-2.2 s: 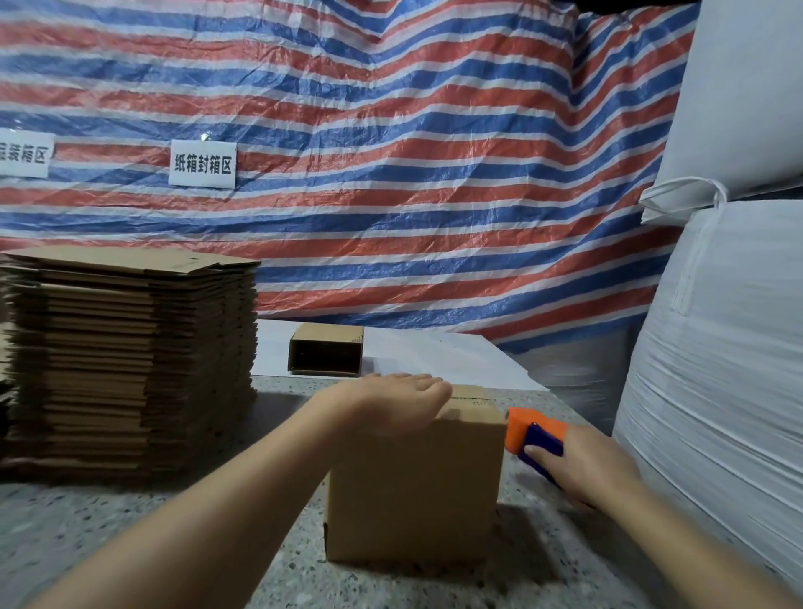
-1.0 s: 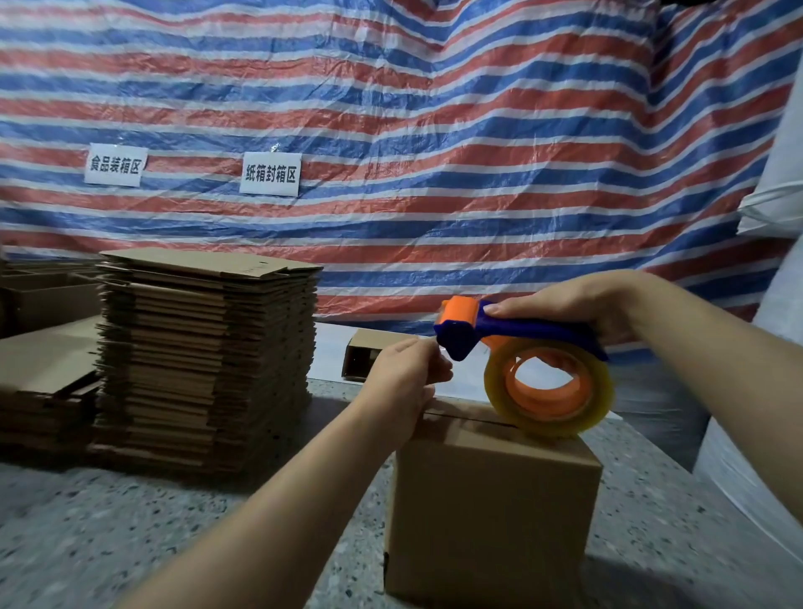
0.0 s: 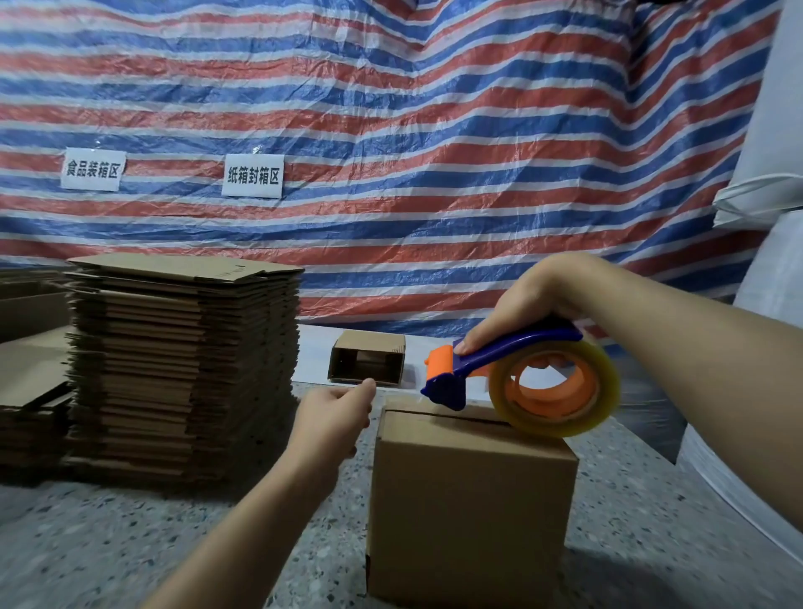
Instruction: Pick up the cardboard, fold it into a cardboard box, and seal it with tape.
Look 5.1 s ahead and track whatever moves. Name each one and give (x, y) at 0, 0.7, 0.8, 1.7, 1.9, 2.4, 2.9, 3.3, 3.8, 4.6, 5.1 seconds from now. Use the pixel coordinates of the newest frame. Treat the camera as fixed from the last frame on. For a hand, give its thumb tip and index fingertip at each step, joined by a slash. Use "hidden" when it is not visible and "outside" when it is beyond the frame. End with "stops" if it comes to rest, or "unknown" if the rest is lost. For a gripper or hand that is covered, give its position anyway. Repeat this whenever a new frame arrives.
orange and blue tape dispenser: (533, 377) (523, 379) (521, 380) (525, 378) (527, 378) (651, 407) (657, 421) (718, 444) (723, 455) (634, 527) (687, 550)
left hand: (372, 377)/(364, 408) (382, 406)/(379, 435) (385, 404)/(386, 441) (446, 416)/(423, 395) (449, 420)/(420, 404) (457, 428)/(426, 405) (562, 461)/(505, 404) (557, 470)/(529, 408) (591, 481)/(565, 418) (594, 481)/(575, 423) (569, 503)/(549, 388)
right hand: (458, 352)/(513, 366) (451, 359)/(500, 371) (451, 360)/(498, 372) (450, 360)/(496, 370) (453, 359)/(505, 369) (576, 392)/(613, 397) (586, 398)/(612, 406) (635, 417)/(669, 435) (643, 418)/(660, 439) (596, 499)/(645, 518) (573, 430)/(531, 415)

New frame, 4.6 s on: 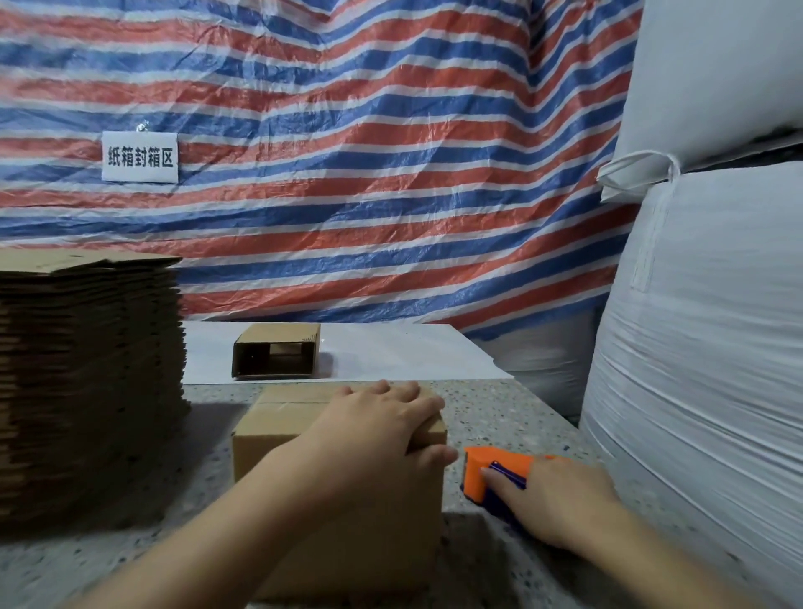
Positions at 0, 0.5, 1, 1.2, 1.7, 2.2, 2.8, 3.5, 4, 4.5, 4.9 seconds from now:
brown cardboard box: (351, 505) (351, 505) (351, 505) (340, 494) (344, 457) (342, 463) (354, 326) (336, 335) stops
orange and blue tape dispenser: (508, 483) (546, 499) stops
brown cardboard box: (69, 260) (69, 260) (69, 260) (69, 260) (69, 260) (69, 260) (69, 260) (69, 260) (69, 260) (35, 263) (249, 214)
left hand: (457, 448)/(449, 392) (437, 473)/(423, 361) (252, 354)/(239, 321) (248, 428)/(254, 387) (282, 364)/(263, 413) (287, 440)/(287, 442) (329, 310)/(324, 316) (334, 283)/(328, 284) (107, 251)/(61, 235) (60, 237)/(61, 237) outside/(39, 20)
right hand: (479, 462)/(526, 472) (434, 400)/(411, 390) (454, 412)/(444, 387) (424, 448)/(401, 428) (409, 366)/(422, 405) (392, 437)/(399, 443) (385, 317)/(390, 320) (376, 296)/(379, 303) (358, 254)/(368, 269) (326, 264)/(342, 281) (371, 93)/(358, 142)

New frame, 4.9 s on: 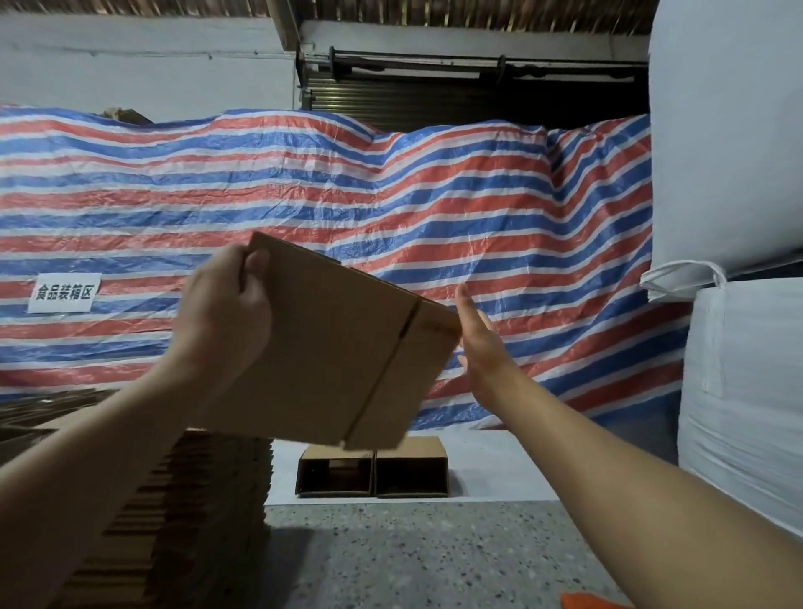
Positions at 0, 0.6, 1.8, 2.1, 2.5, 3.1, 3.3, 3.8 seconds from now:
brown cardboard box: (333, 345) (418, 548) (416, 599) (415, 605) outside outside stops
left hand: (254, 247)/(258, 274) (369, 452)/(361, 468) (349, 496)/(378, 504) (363, 499)/(385, 510) (362, 494)/(399, 508) (377, 520)/(407, 547) (386, 535)/(399, 542) (384, 544)/(406, 544)
right hand: (456, 280)/(438, 302) (509, 444)/(514, 461) (510, 480)/(497, 509) (509, 474)/(492, 498) (510, 479)/(474, 514) (520, 502)/(494, 540) (525, 512)/(489, 540) (536, 524)/(496, 531)

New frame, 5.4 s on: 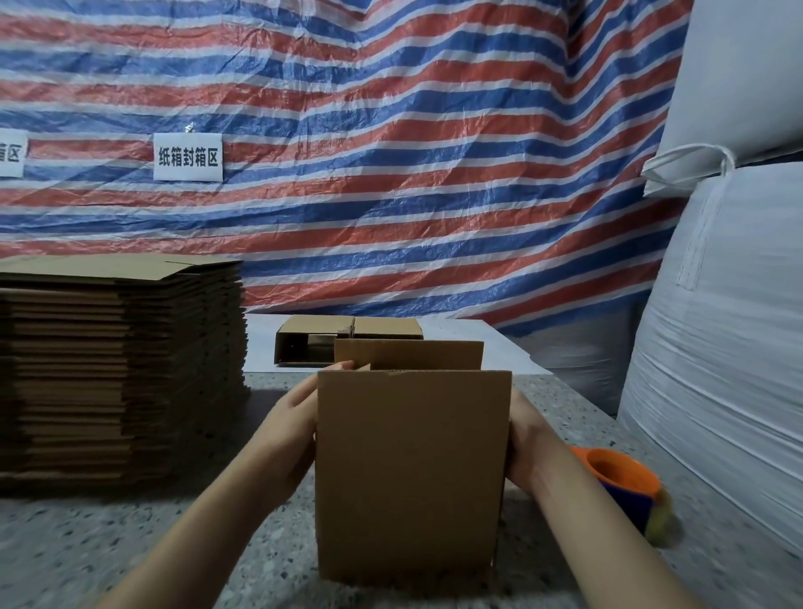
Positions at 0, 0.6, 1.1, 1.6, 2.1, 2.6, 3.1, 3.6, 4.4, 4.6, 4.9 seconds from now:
orange and blue tape dispenser: (617, 490) (617, 490) (617, 490) (617, 490) (617, 490) (570, 487) (557, 354) (477, 339) (450, 347) (471, 350) (465, 355)
brown cardboard box: (412, 465) (410, 471) (411, 468) (411, 476) (410, 484) (412, 472) stops
left hand: (351, 381)/(369, 373) (351, 384)/(366, 384) (365, 392)/(356, 337) (359, 389)/(364, 389) (473, 426)/(444, 375) (466, 421)/(444, 377) (461, 404)/(443, 384) (397, 341)/(421, 359) (365, 339)/(378, 349) (342, 343)/(358, 353) (325, 341)/(339, 361)
right hand: (470, 385)/(468, 411) (476, 372)/(446, 395) (469, 377)/(458, 346) (473, 379)/(459, 393) (469, 377)/(458, 394) (527, 460)/(572, 476) (534, 335)/(553, 368) (449, 285)/(455, 319) (410, 301)/(437, 327) (422, 316)/(455, 331) (412, 326)/(447, 340)

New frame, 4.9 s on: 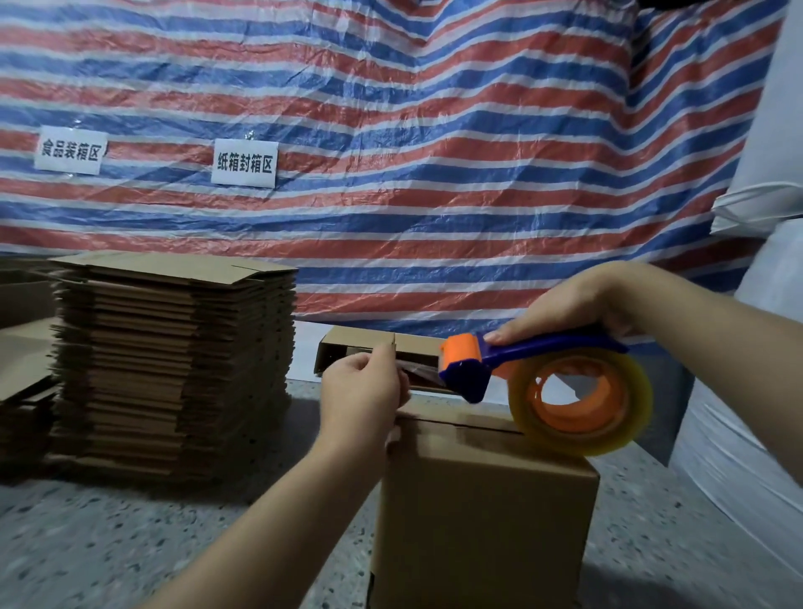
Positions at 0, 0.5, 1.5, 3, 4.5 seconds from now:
orange and blue tape dispenser: (558, 387) (531, 388) (524, 389) (620, 401) (698, 419)
left hand: (384, 353)/(402, 377) (368, 396)/(375, 431) (356, 411)/(364, 416) (444, 424)/(439, 393) (562, 486)/(510, 416)
right hand: (486, 346)/(515, 365) (450, 365)/(502, 378) (445, 371)/(492, 379) (533, 387)/(577, 394) (616, 395)/(645, 406)

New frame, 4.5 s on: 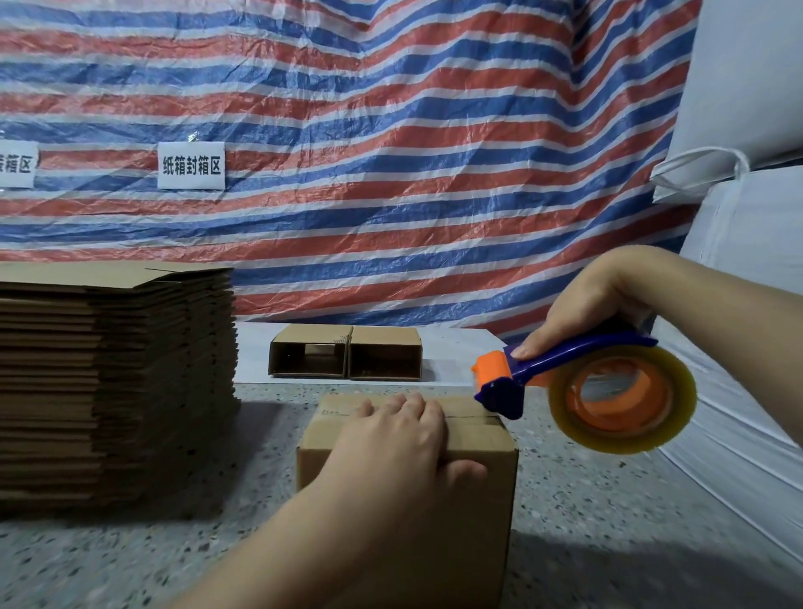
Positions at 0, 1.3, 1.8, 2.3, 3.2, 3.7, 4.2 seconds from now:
orange and blue tape dispenser: (596, 387) (621, 473) (586, 515) (640, 526) stops
brown cardboard box: (420, 509) (420, 509) (420, 509) (420, 509) (420, 509) (398, 512) (406, 503)
left hand: (477, 465)/(436, 401) (522, 463)/(504, 402) (531, 470)/(499, 425) (508, 484)/(508, 389) (327, 417)/(315, 375) (308, 451)/(313, 415) (354, 428)/(338, 459)
right hand: (523, 371)/(563, 378) (562, 481)/(605, 452) (541, 422)/(551, 428) (508, 438)/(479, 400) (496, 439)/(484, 393) (487, 448)/(456, 440) (470, 408)/(484, 435)

